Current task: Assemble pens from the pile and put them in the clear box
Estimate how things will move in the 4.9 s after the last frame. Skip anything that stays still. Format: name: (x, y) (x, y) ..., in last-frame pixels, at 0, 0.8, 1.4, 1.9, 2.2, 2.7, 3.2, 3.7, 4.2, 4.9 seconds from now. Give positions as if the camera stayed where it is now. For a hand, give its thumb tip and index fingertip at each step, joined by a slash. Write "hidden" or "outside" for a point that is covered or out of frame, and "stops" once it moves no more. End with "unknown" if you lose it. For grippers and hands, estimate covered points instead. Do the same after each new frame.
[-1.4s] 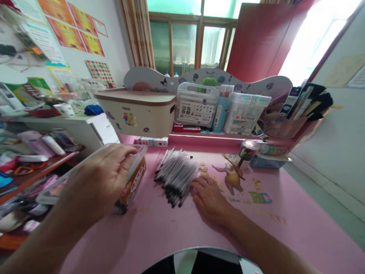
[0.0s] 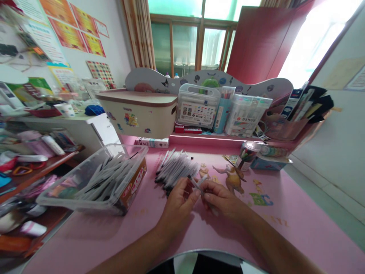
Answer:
translucent gel pen: (201, 193) (194, 189) (190, 210) (190, 210) (192, 190) (189, 184) (188, 184) (187, 184) (186, 183) (173, 178)
left hand: (199, 190)/(196, 186) (194, 183)/(195, 189) (203, 187)/(198, 188) (204, 190)/(201, 193) (202, 191)/(205, 188) (193, 179)/(195, 183) (193, 179)/(195, 183) (193, 179)/(194, 183) (190, 177)/(192, 183) (187, 177)/(181, 174)
right hand: (202, 196)/(200, 196) (199, 197)/(197, 204) (209, 178)/(207, 193) (206, 182)/(213, 200) (209, 176)/(214, 191) (207, 181)/(211, 195) (206, 185)/(208, 189) (208, 179)/(207, 190) (214, 191)/(211, 185) (211, 177)/(217, 186)

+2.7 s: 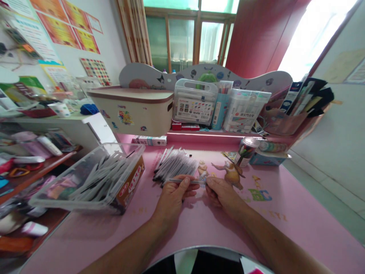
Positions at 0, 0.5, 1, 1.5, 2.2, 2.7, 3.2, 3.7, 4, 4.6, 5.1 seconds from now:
translucent gel pen: (187, 182) (186, 182) (186, 182) (184, 180) (171, 176) (192, 199) (198, 208) (194, 202) (177, 195) (97, 153) hidden
thin black ink refill: hidden hidden hidden hidden (200, 167) (205, 186) hidden hidden hidden (100, 148) (110, 161)
left hand: (191, 177)/(193, 180) (191, 177)/(194, 181) (191, 177)/(193, 181) (188, 175)/(191, 180) (185, 174)/(178, 171) (195, 184)/(197, 189) (197, 189)/(198, 182) (198, 191)/(199, 190) (186, 188)/(185, 183) (99, 155)/(104, 150) (126, 159)/(130, 152)
right hand: (205, 178)/(210, 192) (205, 182)/(207, 186) (207, 176)/(206, 187) (213, 188)/(210, 182) (210, 174)/(215, 183) (210, 190)/(209, 181) (200, 198)/(188, 190) (211, 188)/(201, 180) (200, 189)/(192, 186) (200, 194)/(198, 197) (208, 196)/(204, 198)

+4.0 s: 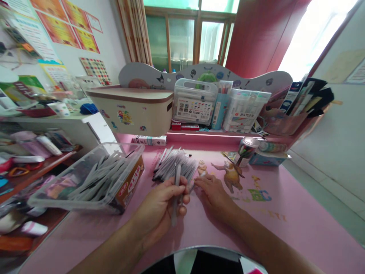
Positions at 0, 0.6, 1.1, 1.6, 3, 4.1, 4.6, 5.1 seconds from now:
translucent gel pen: (176, 195) (97, 153) hidden hidden hidden hidden hidden hidden
translucent gel pen: hidden (190, 198) (192, 199) (202, 179) (192, 179) (191, 178) stops
thin black ink refill: hidden (99, 148) (110, 161) stops
left hand: (186, 189)/(184, 183) (99, 155)/(103, 150) (126, 159)/(129, 152) (207, 187)/(206, 184) (195, 172)/(193, 172) (197, 176)/(198, 178) stops
right hand: (199, 190)/(192, 186) (200, 194)/(198, 197) (207, 196)/(203, 198) (205, 182)/(204, 185) (204, 182)/(200, 193) (208, 174)/(212, 188) (207, 176)/(211, 188) (207, 180)/(209, 182)

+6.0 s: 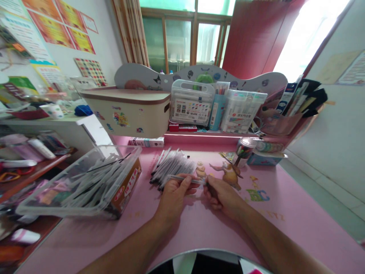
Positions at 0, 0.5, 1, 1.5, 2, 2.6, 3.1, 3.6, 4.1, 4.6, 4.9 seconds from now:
translucent gel pen: (186, 180) (183, 177) (176, 175) (192, 200) (197, 211) (150, 161) (109, 159) hidden hidden hidden hidden
pile of translucent pens: (171, 167) (171, 167) (171, 167) (171, 167) (171, 167) (171, 167) (171, 167) (178, 181) (182, 180) (186, 185) (189, 186)
left hand: (193, 176)/(193, 179) (185, 173)/(189, 178) (190, 173)/(184, 171) (199, 187)/(199, 189) (197, 188)/(201, 186) (160, 171)/(160, 167) (110, 161)/(112, 157) (173, 169)/(177, 163) (176, 157)/(168, 156) (186, 167)/(185, 165) (188, 166)/(183, 160)
right hand: (205, 175)/(206, 187) (204, 183)/(206, 185) (206, 176)/(211, 183) (212, 181)/(211, 176) (200, 195)/(190, 183) (190, 200)/(181, 190) (194, 206)/(183, 196) (192, 202)/(184, 195) (195, 200)/(185, 194) (203, 196)/(195, 195) (204, 192)/(200, 191)

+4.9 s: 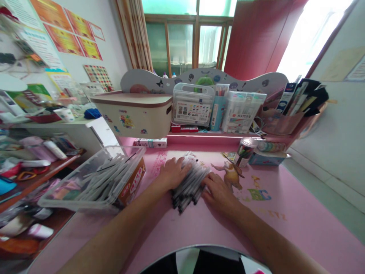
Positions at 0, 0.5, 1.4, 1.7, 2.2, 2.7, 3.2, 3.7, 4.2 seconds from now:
translucent gel pen: hidden hidden (216, 183) (211, 176) (188, 196) (191, 185) (191, 182) (188, 178) (186, 201)
pile of translucent pens: (189, 183) (183, 173) stops
left hand: (189, 165)/(185, 160) (205, 212)/(212, 199) (203, 214)/(209, 208) (202, 206)/(212, 200) (197, 193)/(204, 194) (200, 185)/(201, 190) (199, 180)/(199, 188) (192, 174)/(194, 184) (199, 188)/(200, 186)
right hand: (205, 191)/(202, 190) (213, 182)/(208, 184) (217, 181)/(219, 185) (210, 175)/(212, 171) (210, 183)/(207, 184) (199, 195)/(197, 200) (199, 190)/(198, 200) (200, 186)/(197, 189) (207, 175)/(211, 188)

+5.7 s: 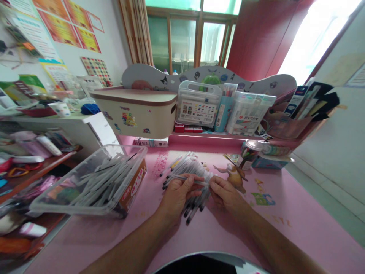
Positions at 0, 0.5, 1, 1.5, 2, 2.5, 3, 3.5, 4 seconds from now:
translucent gel pen: (193, 181) (191, 181) (188, 193) (198, 207) (186, 190) (168, 177) (193, 189) (199, 202) (196, 200)
left hand: (196, 175)/(200, 180) (196, 175)/(200, 180) (188, 176)/(190, 183) (202, 192)/(208, 190) (184, 177)/(187, 178) (160, 163)/(164, 161) (192, 181)/(193, 177) (199, 191)/(203, 187) (194, 185)/(200, 182)
right hand: (208, 184)/(212, 189) (211, 179)/(208, 189) (217, 182)/(215, 183) (212, 192)/(206, 190) (199, 196)/(201, 204) (220, 210)/(227, 210) (203, 196)/(207, 200) (215, 195)/(211, 187) (207, 205)/(194, 185)

